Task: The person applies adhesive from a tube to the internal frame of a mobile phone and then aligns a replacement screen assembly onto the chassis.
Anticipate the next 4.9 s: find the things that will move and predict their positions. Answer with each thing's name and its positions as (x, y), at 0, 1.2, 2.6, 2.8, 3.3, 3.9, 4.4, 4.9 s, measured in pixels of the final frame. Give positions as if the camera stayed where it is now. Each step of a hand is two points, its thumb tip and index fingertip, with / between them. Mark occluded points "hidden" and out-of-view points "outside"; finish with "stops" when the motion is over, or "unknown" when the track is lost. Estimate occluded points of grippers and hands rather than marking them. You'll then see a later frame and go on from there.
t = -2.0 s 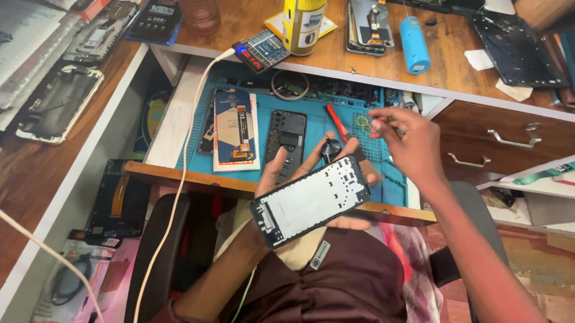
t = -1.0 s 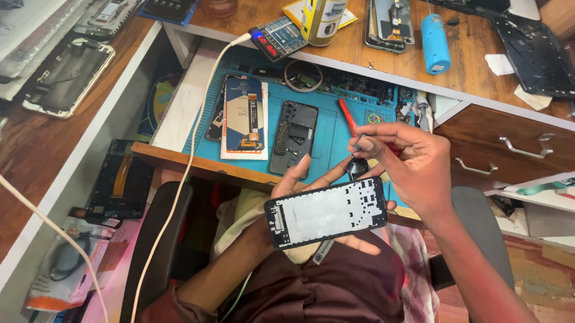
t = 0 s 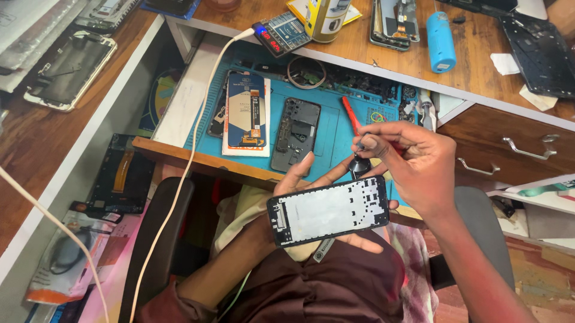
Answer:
phone chassis with silver inner plate: (329, 212) (307, 199) (204, 141) (205, 142) (206, 144) (200, 147) (183, 152) (183, 156)
replacement screen assembly with orange flex cable: (246, 110) (246, 110) (256, 114) (263, 127) (280, 162) (232, 168) (227, 196) (221, 211)
left hand: (307, 152)/(362, 157) (266, 140)/(351, 139) (180, 129)/(176, 81) (123, 126)/(173, 80) (151, 120)/(167, 80) (137, 125)/(196, 89) (128, 154)/(170, 87) (140, 166)/(176, 92)
right hand: (368, 139)/(363, 127) (367, 187)/(362, 182) (267, 115)/(282, 94) (281, 115)/(279, 113) (347, 153)/(304, 138) (277, 213)/(328, 136) (266, 230)/(304, 155) (264, 239)/(297, 164)

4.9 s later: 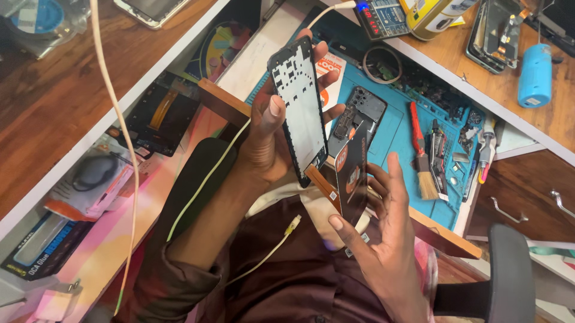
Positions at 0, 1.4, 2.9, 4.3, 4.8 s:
phone chassis with silver inner plate: (298, 111) (334, 153) (341, 159) (347, 165) (354, 170)
replacement screen assembly with orange flex cable: (351, 179) (387, 181) (404, 192) (388, 185) (382, 181)
left hand: (276, 107)/(302, 44) (338, 172)/(343, 92) (345, 188)/(352, 105) (349, 193)/(359, 110) (358, 205)/(367, 122)
right hand: (333, 219)/(394, 156) (356, 224)/(395, 162) (365, 231)/(415, 175) (363, 228)/(404, 164) (351, 227)/(401, 166)

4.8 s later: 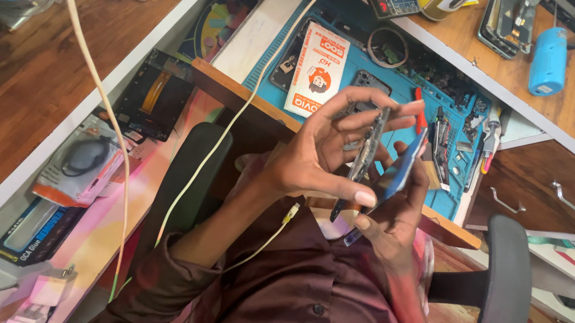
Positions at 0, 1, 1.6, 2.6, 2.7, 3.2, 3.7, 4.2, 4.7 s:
replacement screen assembly with orange flex cable: (398, 177) (393, 172) (390, 175) (382, 169) (383, 170) (388, 166) (382, 165) stops
left hand: (365, 199)/(380, 110) (372, 197)/(380, 111) (368, 198)/(375, 111) (383, 193)/(382, 113) (383, 190)/(383, 113) (381, 162)/(373, 100) (379, 156)/(370, 99) (383, 161)/(375, 104) (382, 157)/(374, 103)
right hand: (355, 220)/(410, 157) (360, 223)/(404, 152) (344, 219)/(402, 156) (355, 218)/(382, 157) (357, 217)/(381, 155) (381, 198)/(380, 151) (370, 202)/(379, 148) (369, 202)/(378, 149) (374, 200)/(379, 147)

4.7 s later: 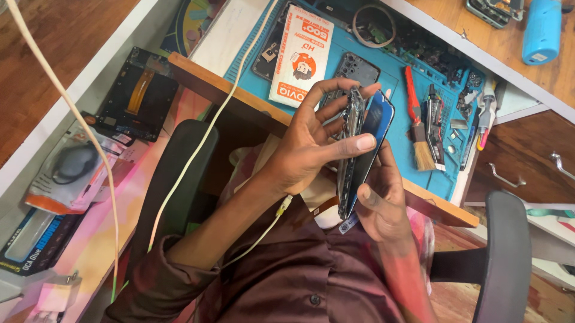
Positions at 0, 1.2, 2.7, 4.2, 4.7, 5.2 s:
replacement screen assembly with orange flex cable: (369, 151) (369, 153) (369, 152) (364, 153) (360, 153) (357, 153)
right hand: (362, 189)/(368, 133) (361, 191)/(368, 135) (357, 192)/(370, 135) (354, 188)/(364, 134) stops

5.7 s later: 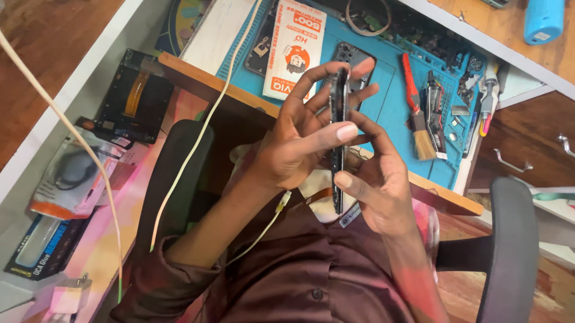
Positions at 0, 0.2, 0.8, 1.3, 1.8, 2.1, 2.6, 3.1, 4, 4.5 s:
phone chassis with silver inner plate: (337, 141) (331, 140) (331, 139) (330, 143) (334, 145) (349, 137) (347, 135) (318, 178) (329, 132) (338, 116)
replacement screen assembly with orange flex cable: (342, 143) (342, 142) (342, 141) (340, 143) (340, 145) (351, 137) (347, 134) (315, 182) (327, 135) (338, 116)
left hand: (345, 134)/(342, 73) (340, 134)/(340, 67) (337, 142)/(341, 65) (334, 156)/(344, 66) (338, 165)/(350, 72) (344, 141)/(363, 74) (338, 105)/(354, 66) (281, 149)/(277, 43) (272, 96)/(275, 44) (304, 79)/(317, 44)
right hand: (339, 179)/(354, 116) (333, 179)/(352, 114) (328, 184)/(354, 110) (323, 190)/(355, 114) (318, 191)/(356, 118) (332, 170)/(382, 115) (332, 169)/(392, 107) (354, 219)/(446, 206) (375, 186)/(399, 171) (380, 156)/(384, 141)

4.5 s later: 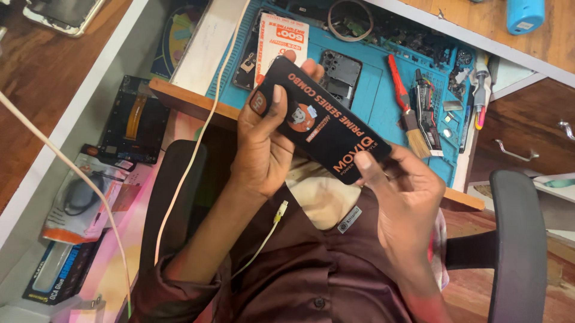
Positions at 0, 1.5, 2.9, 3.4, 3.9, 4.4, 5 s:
phone chassis with silver inner plate: (319, 121) (292, 135) (282, 136) (280, 134) (287, 133) (308, 143) (321, 152)
replacement screen assembly with orange flex cable: (319, 121) (292, 138) (282, 138) (281, 137) (287, 136) (309, 145) (321, 154)
left hand: (280, 90)/(292, 54) (235, 95)/(289, 71) (240, 94)/(276, 81) (240, 89)/(272, 73) (231, 87)/(283, 55) (324, 151)/(320, 68) (339, 167)/(335, 78)
right hand: (364, 157)/(369, 142) (320, 185)/(331, 170) (317, 180)/(314, 165) (314, 182)/(312, 169) (327, 178)/(335, 161) (338, 163)/(346, 148) (343, 133)/(354, 96)

